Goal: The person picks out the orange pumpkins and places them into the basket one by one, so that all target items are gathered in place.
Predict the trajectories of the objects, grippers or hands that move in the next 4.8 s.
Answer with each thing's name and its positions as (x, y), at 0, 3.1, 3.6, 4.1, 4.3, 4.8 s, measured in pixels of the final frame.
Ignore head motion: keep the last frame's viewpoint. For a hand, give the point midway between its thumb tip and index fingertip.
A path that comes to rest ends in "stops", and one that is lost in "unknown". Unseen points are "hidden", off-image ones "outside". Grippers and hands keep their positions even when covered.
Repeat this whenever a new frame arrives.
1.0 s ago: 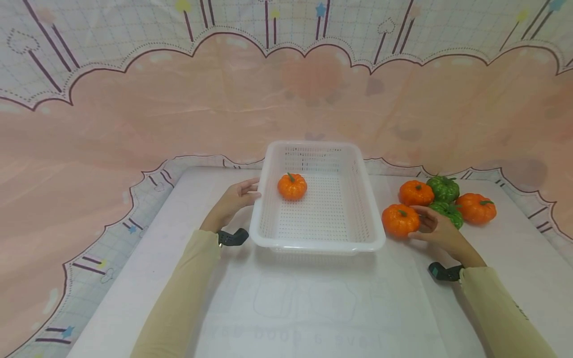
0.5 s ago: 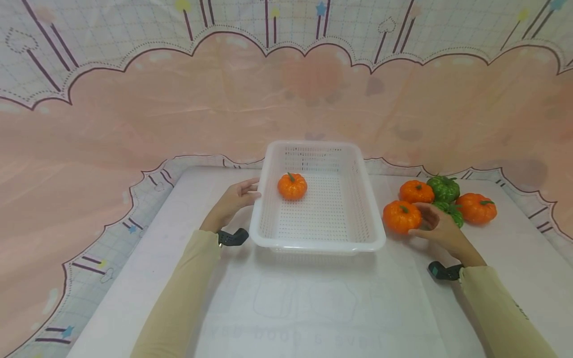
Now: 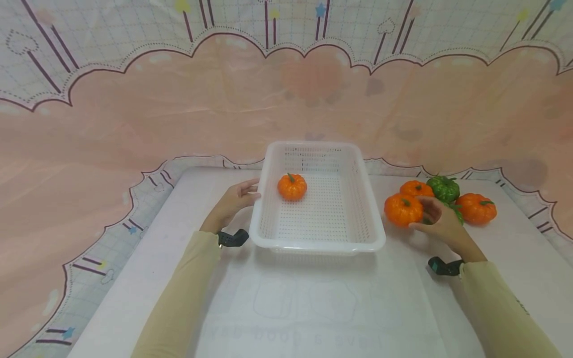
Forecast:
orange pumpkin: (404, 210) hidden hidden (329, 182) (323, 184) (311, 190)

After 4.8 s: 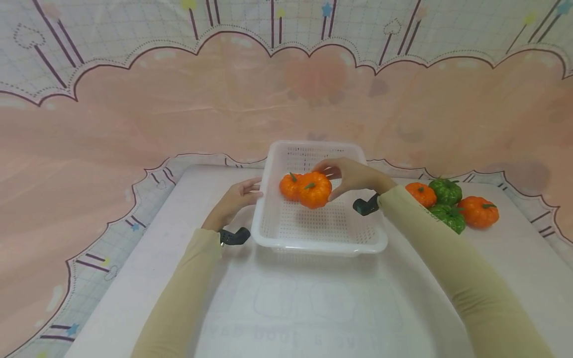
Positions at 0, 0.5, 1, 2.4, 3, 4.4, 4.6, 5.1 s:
orange pumpkin: (314, 190) (304, 192) (297, 195) (292, 207) stops
right hand: (312, 187) (303, 190) (297, 192) (291, 202) stops

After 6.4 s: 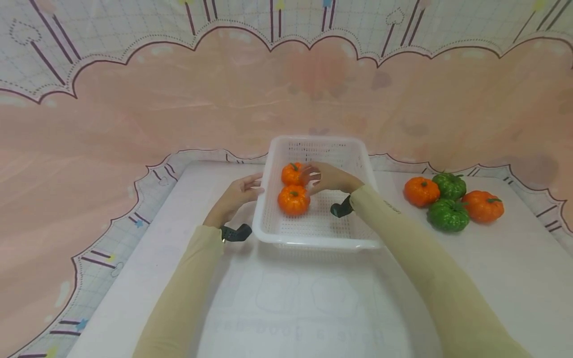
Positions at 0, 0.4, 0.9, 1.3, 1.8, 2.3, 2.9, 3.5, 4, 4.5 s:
right hand: (297, 183) (297, 175) (301, 166) (310, 159) (328, 155) (353, 151) (384, 148) (413, 149) unknown

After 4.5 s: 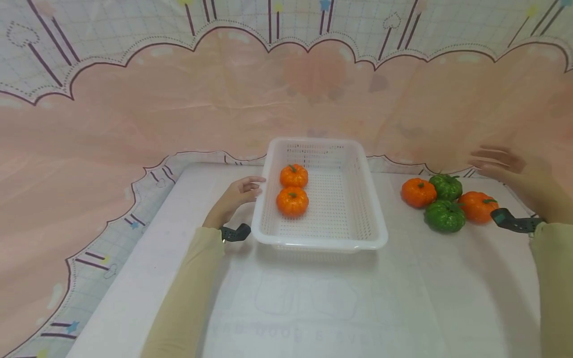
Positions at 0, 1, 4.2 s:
right hand: (473, 158) (499, 172) (481, 202)

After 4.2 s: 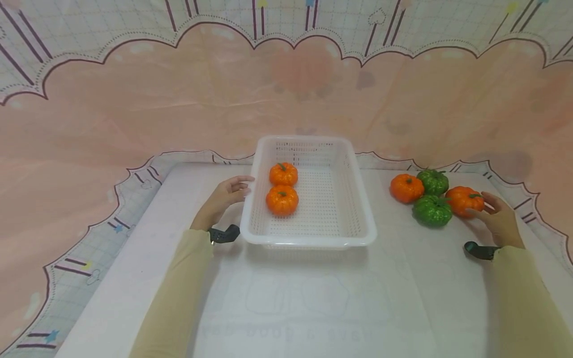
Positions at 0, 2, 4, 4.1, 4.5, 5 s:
orange pumpkin: (465, 202) (466, 202) (475, 190) (475, 188) (473, 180) (465, 171)
right hand: (467, 197) (466, 199) (476, 192) (476, 190) (474, 182) (467, 173)

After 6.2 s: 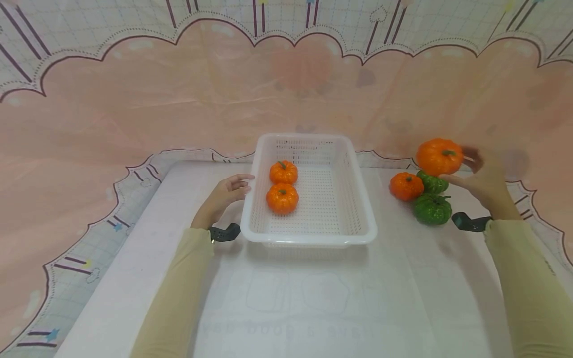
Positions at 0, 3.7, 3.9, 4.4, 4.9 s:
orange pumpkin: (440, 157) (325, 150) (323, 153) (318, 159) (316, 165)
right hand: (441, 159) (324, 148) (322, 150) (316, 156) (315, 162)

